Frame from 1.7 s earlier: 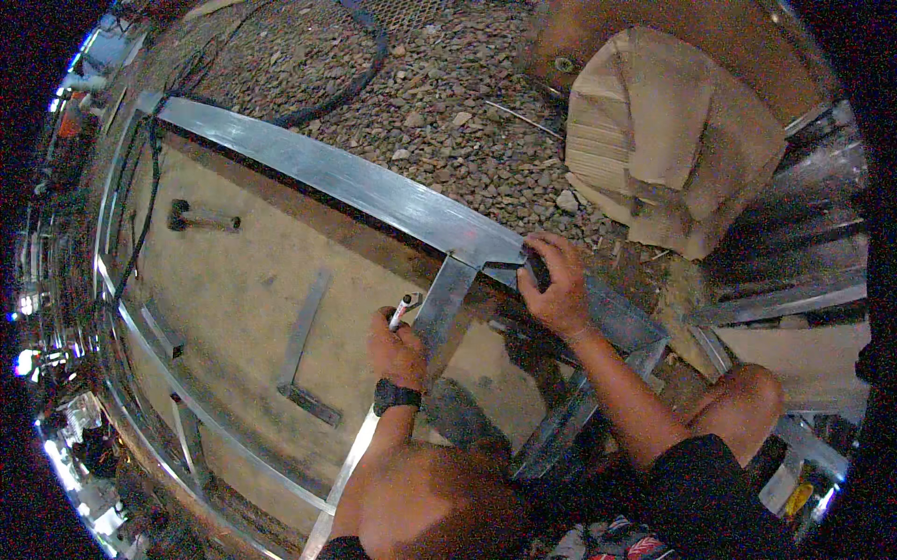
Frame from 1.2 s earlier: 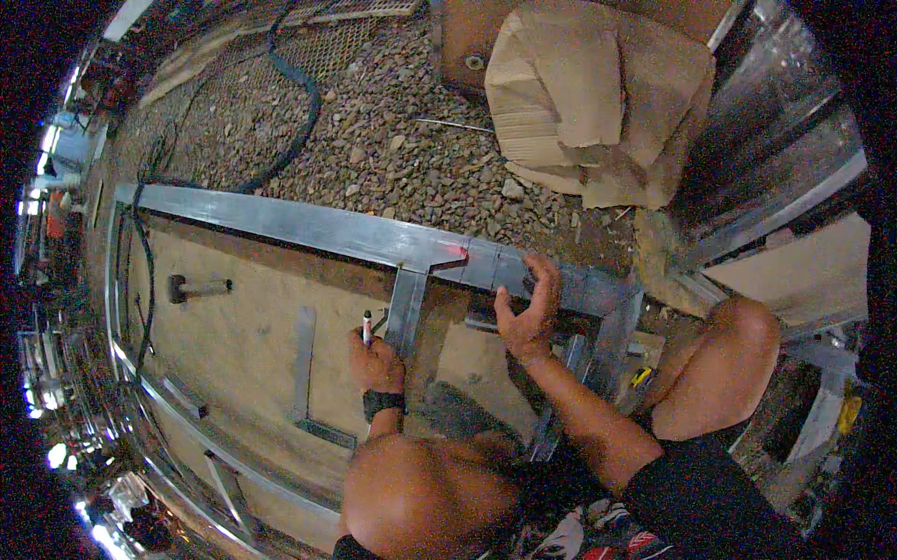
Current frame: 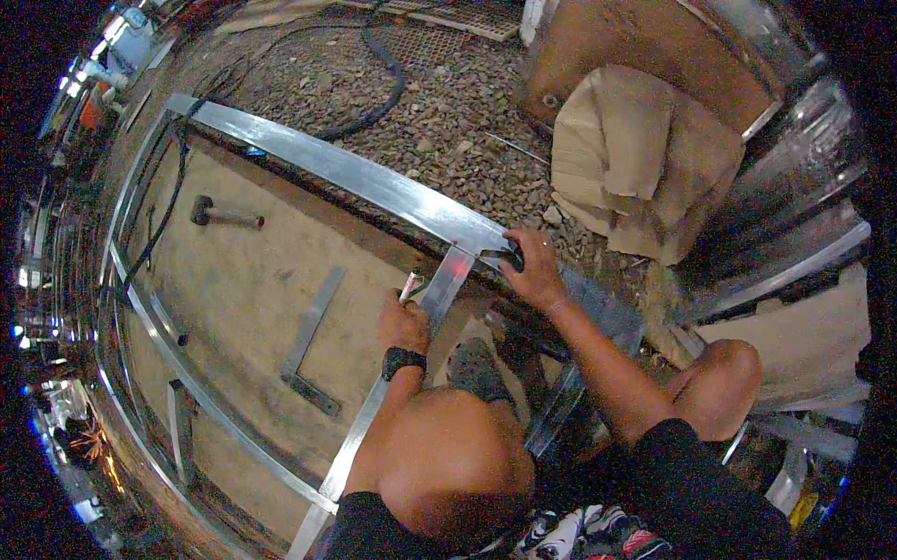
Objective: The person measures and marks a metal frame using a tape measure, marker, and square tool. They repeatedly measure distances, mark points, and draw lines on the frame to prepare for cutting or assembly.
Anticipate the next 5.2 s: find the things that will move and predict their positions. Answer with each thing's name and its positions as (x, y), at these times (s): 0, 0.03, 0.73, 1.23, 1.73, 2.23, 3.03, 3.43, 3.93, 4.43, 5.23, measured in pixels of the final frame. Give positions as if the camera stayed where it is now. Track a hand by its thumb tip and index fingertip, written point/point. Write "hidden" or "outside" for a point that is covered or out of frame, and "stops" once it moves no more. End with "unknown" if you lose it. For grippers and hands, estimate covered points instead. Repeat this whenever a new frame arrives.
white marker pen: (408, 288) (406, 288) (402, 284) (388, 286) (383, 291) (388, 291) (406, 288) (397, 283) stops
short metal angle piece: (495, 252) (495, 253) (517, 262) (515, 263) (511, 266) (513, 267) (524, 267) (522, 262) (517, 263) (534, 276) (540, 280)
bunch of short dark metal pieces: (514, 256) (513, 257) (541, 264) (549, 269) (539, 274) (541, 275) (555, 274) (553, 275) (551, 276) (561, 278) (561, 285)
right hand: (503, 263)/(509, 235) (503, 263)/(508, 236) (532, 266)/(537, 246) (534, 274)/(547, 247) (528, 277)/(541, 260) (531, 275)/(542, 259) (543, 277)/(556, 253) (578, 275)/(588, 256) (543, 277)/(554, 252) (550, 277)/(554, 266) (554, 287)/(556, 273)

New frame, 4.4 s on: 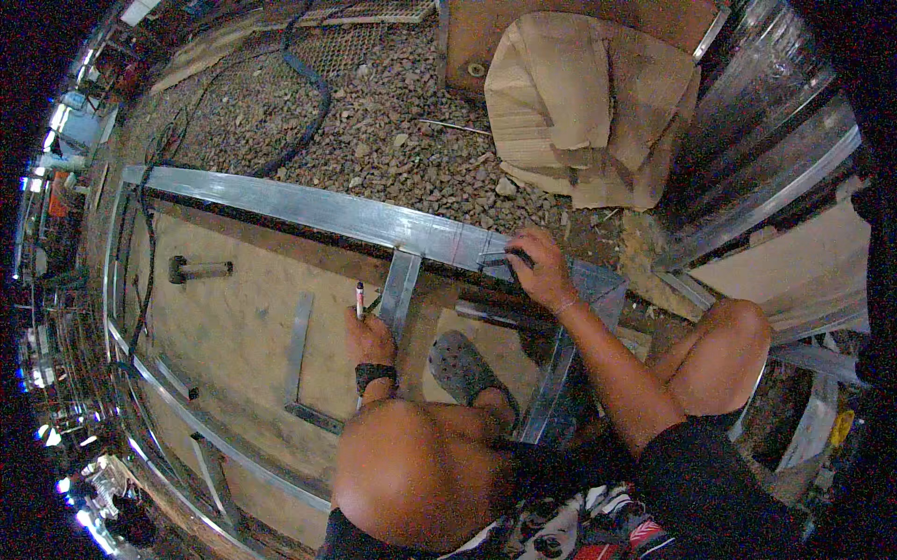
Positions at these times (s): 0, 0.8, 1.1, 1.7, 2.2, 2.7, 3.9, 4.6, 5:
short metal angle piece: (493, 262) (500, 264) (492, 262) (495, 265) (526, 269) stops
bunch of short dark metal pieces: (521, 258) (523, 265) (540, 259) (519, 265) (552, 268) stops
left hand: (369, 316)/(362, 313) (367, 316)/(362, 312) (359, 320)/(355, 315) (356, 320)/(350, 316) (368, 313)/(360, 307) (359, 314)/(346, 305) (354, 310)/(346, 304) (357, 313)/(353, 311) (360, 313)/(354, 310)
right hand: (510, 259)/(510, 247) (516, 268)/(515, 253) (529, 262)/(534, 237) (507, 273)/(515, 248) (543, 272)/(547, 255) stops

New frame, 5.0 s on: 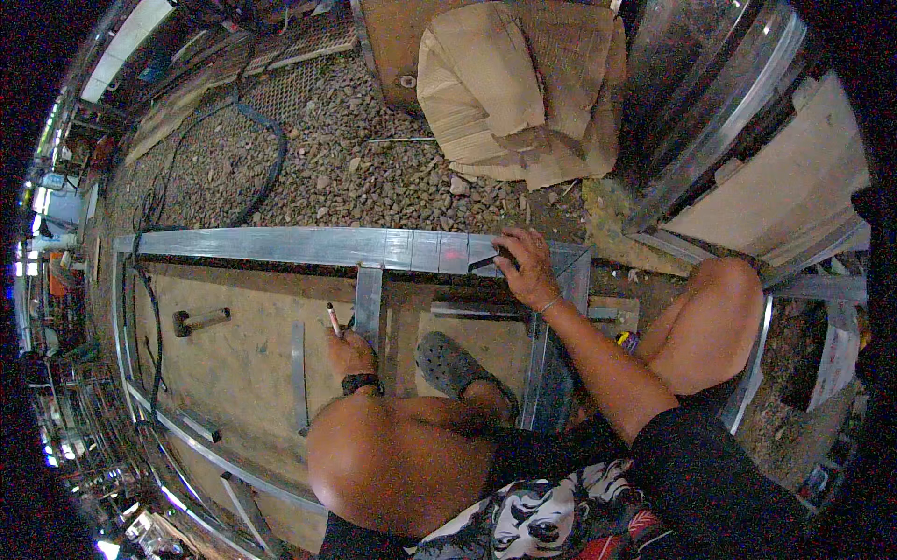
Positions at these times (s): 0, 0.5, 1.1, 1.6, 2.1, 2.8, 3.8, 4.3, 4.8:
short metal angle piece: (482, 262) (491, 258) (486, 259) (490, 257) (510, 263) (503, 262) (506, 263) (533, 264) (535, 267)
bunch of short dark metal pieces: (507, 258) (516, 251) (514, 258) (510, 252) (528, 259) (539, 248) (523, 251) (548, 249) (548, 253)
right hand: (499, 261)/(497, 242) (510, 258)/(509, 235) (507, 265)/(508, 235) (505, 257)/(504, 244) (522, 263)/(518, 253) (537, 260)/(535, 235) (519, 266)/(512, 234) (542, 260)/(540, 241) (544, 265)/(540, 246)

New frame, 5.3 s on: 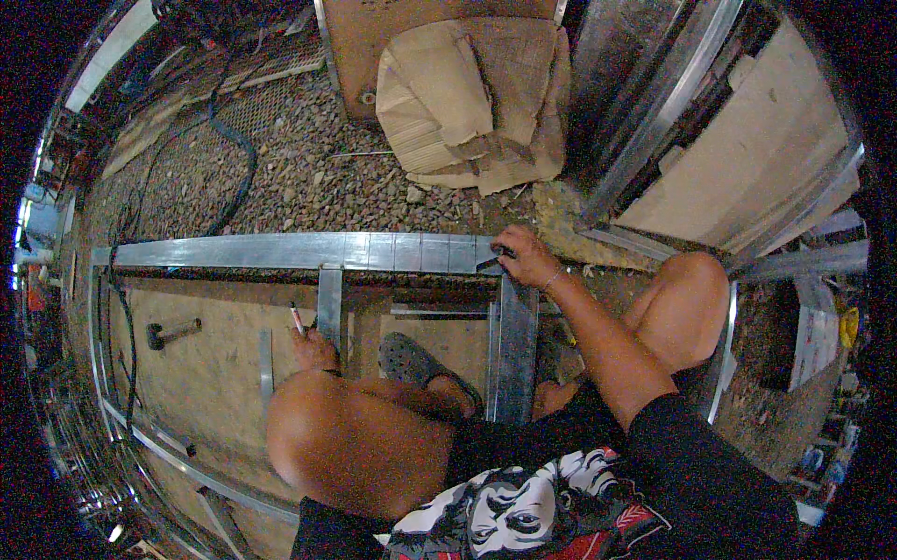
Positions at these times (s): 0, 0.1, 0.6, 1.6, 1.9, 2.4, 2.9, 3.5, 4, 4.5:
white marker pen: (297, 319) (298, 319) (285, 323) (292, 318) (276, 322) hidden hidden hidden (317, 435) (311, 456)
bunch of short dark metal pieces: (502, 251) (503, 249) (506, 249) (506, 247) (511, 245) (516, 184) (520, 96) (507, 149) (532, 171) (531, 183)
left hand: (310, 329)/(305, 328) (307, 329)/(307, 331) (303, 329)/(302, 332) (306, 335)/(306, 338) (298, 340)/(297, 344) (300, 370)/(299, 374) (313, 426)/(314, 429) (350, 427)/(350, 431) (392, 465)/(394, 470) (398, 475)/(401, 480)
right hand: (501, 259)/(495, 244) (498, 259)/(490, 243) (504, 259)/(500, 235) (498, 259)/(498, 236) (507, 256)/(508, 228) (513, 249)/(514, 225) (501, 117)/(496, 99) (492, 163)/(486, 148) (527, 189)/(522, 178) (526, 200)/(522, 189)

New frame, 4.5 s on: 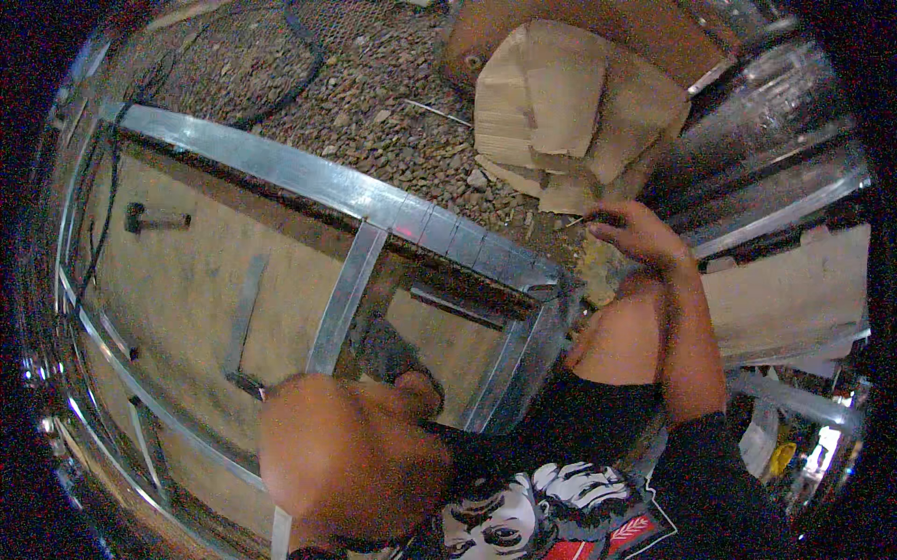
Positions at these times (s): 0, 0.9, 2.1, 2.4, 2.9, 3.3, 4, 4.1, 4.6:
white marker pen: (264, 393) (197, 249) (473, 257) (465, 251) (447, 255) (443, 269) (431, 265) (429, 264) (441, 259)
bunch of short dark metal pieces: (600, 218) (568, 212) (508, 255) (508, 250) (527, 234) (519, 236) (533, 216) (532, 218) (519, 234)
left hand: (347, 436)/(348, 442) (252, 284)/(243, 273) (480, 275)/(468, 270) (477, 272)/(465, 269) (475, 272)/(464, 273) (475, 273)/(469, 278) (458, 265)/(456, 276) (461, 268)/(458, 276) (479, 263)/(467, 265)
right hand: (592, 232)/(588, 219) (562, 232)/(526, 207) (516, 265)/(508, 253) (514, 263)/(505, 249) (525, 251)/(518, 238) (514, 255)/(510, 246) (524, 230)/(522, 222) (523, 232)/(521, 224) (511, 256)/(515, 244)

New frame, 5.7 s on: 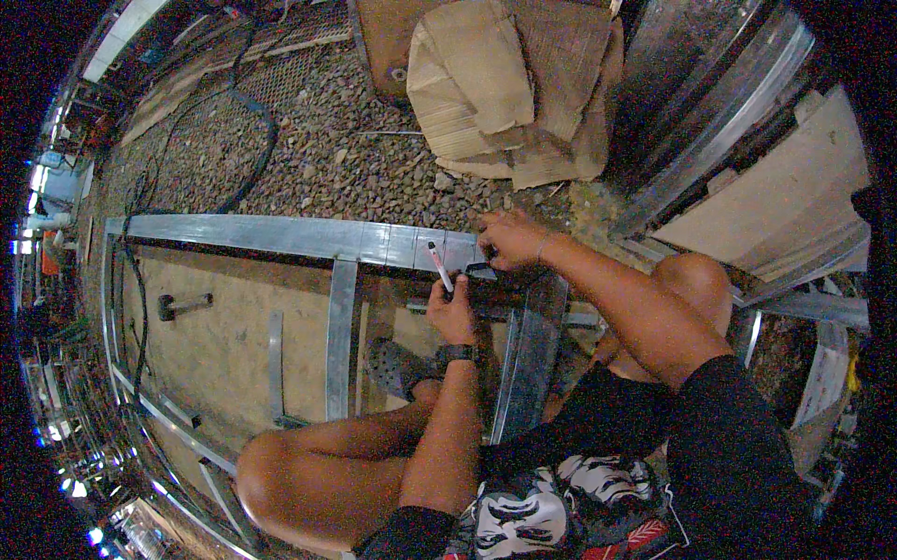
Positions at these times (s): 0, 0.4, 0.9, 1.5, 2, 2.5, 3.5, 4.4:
white marker pen: (440, 266) (445, 268) (434, 276) (436, 280) (418, 296) (436, 294) (464, 297) (267, 237)
bunch of short dark metal pieces: (489, 251) (491, 251) (497, 238) (510, 231) (513, 221) (528, 228) (517, 225) (525, 113)
left hand: (463, 275)/(456, 276) (468, 279)/(464, 281) (468, 280)/(459, 281) (465, 278)/(461, 284) (441, 284)/(448, 293) (458, 287)/(457, 292) (474, 289)/(488, 301) (296, 241)/(323, 238)
right hand: (499, 267)/(488, 251) (500, 267)/(490, 250) (498, 255)/(492, 244) (508, 252)/(503, 245) (510, 240)/(506, 230) (525, 242)/(522, 236) (514, 241)/(510, 233) (524, 125)/(519, 112)

